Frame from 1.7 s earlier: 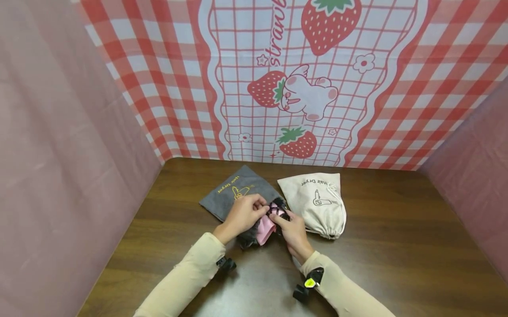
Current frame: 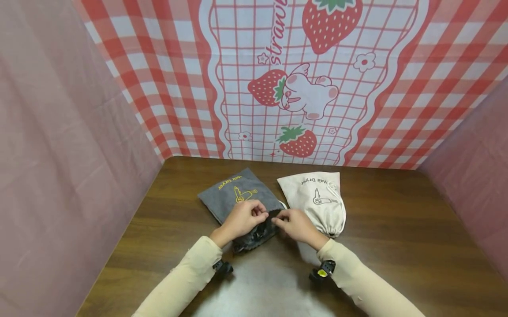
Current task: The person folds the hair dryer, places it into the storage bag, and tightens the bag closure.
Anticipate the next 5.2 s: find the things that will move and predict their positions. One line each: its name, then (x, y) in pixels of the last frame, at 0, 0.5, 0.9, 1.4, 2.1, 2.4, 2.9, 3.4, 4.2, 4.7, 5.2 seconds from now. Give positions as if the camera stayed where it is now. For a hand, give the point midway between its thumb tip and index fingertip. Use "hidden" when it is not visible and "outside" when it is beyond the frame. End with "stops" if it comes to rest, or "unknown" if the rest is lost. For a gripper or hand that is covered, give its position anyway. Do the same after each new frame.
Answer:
left hand: (271, 214) (271, 215) (271, 216) (270, 217) (252, 220) (244, 226) (230, 227) (233, 221) (227, 230) (213, 235) (201, 225)
right hand: (278, 221) (284, 214) (283, 212) (279, 210) (285, 200) (285, 199) (284, 205) (283, 208) (278, 214) (297, 219) (311, 209)

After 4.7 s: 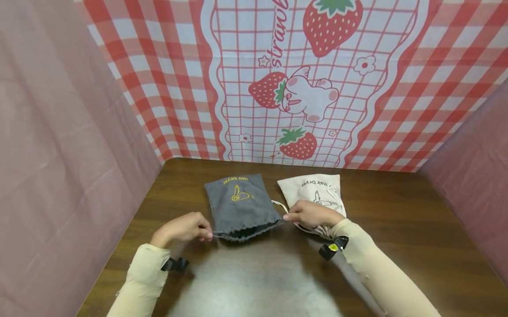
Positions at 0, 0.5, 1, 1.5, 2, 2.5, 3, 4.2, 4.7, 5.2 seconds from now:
left hand: (213, 237) (201, 226) (215, 203) (224, 195) (231, 194) (231, 195) (225, 197) (219, 196) (223, 198) (222, 201)
right hand: (297, 221) (312, 211) (299, 201) (283, 195) (286, 199) (285, 200) (289, 202) (295, 203) (291, 197) (289, 198)

